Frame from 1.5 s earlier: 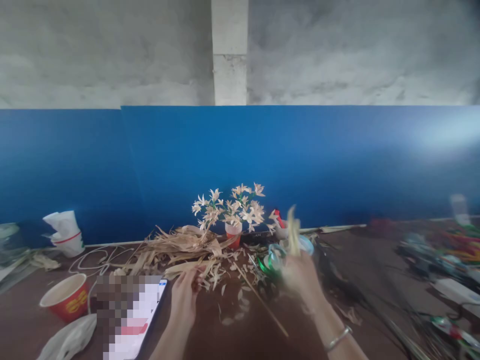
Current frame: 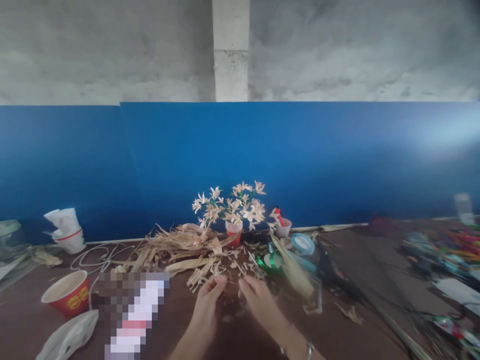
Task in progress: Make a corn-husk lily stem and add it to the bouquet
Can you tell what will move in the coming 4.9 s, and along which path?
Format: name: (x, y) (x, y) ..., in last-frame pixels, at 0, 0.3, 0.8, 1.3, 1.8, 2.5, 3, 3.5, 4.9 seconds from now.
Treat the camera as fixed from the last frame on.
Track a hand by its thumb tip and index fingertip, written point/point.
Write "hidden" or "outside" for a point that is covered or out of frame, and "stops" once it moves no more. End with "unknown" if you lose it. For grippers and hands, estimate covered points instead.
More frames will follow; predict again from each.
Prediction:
thin corn husk strip: (232, 282) (232, 285) (231, 281) (231, 286) (234, 286) (232, 291) hidden hidden (231, 293)
left hand: (227, 278)/(229, 282) (231, 281)/(230, 289) (230, 280)/(230, 283) (234, 287)/(232, 290) (238, 297)/(231, 288) (234, 300)/(229, 281) (235, 291)/(235, 289) (242, 292)/(240, 296) (235, 297)/(232, 305)
right hand: (242, 277)/(243, 300) (234, 289)/(236, 292) (236, 278)/(240, 302) (240, 291)/(240, 295) (241, 289)/(237, 285) (238, 292)/(238, 299) (236, 281)/(238, 292) (236, 280)/(239, 287) (237, 295)/(237, 300)

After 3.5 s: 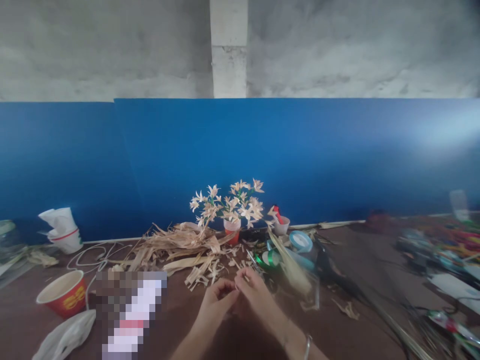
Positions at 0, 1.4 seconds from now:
left hand: (240, 290)/(238, 293) (234, 295)/(231, 302)
right hand: (235, 278)/(238, 284) (236, 292)/(236, 298)

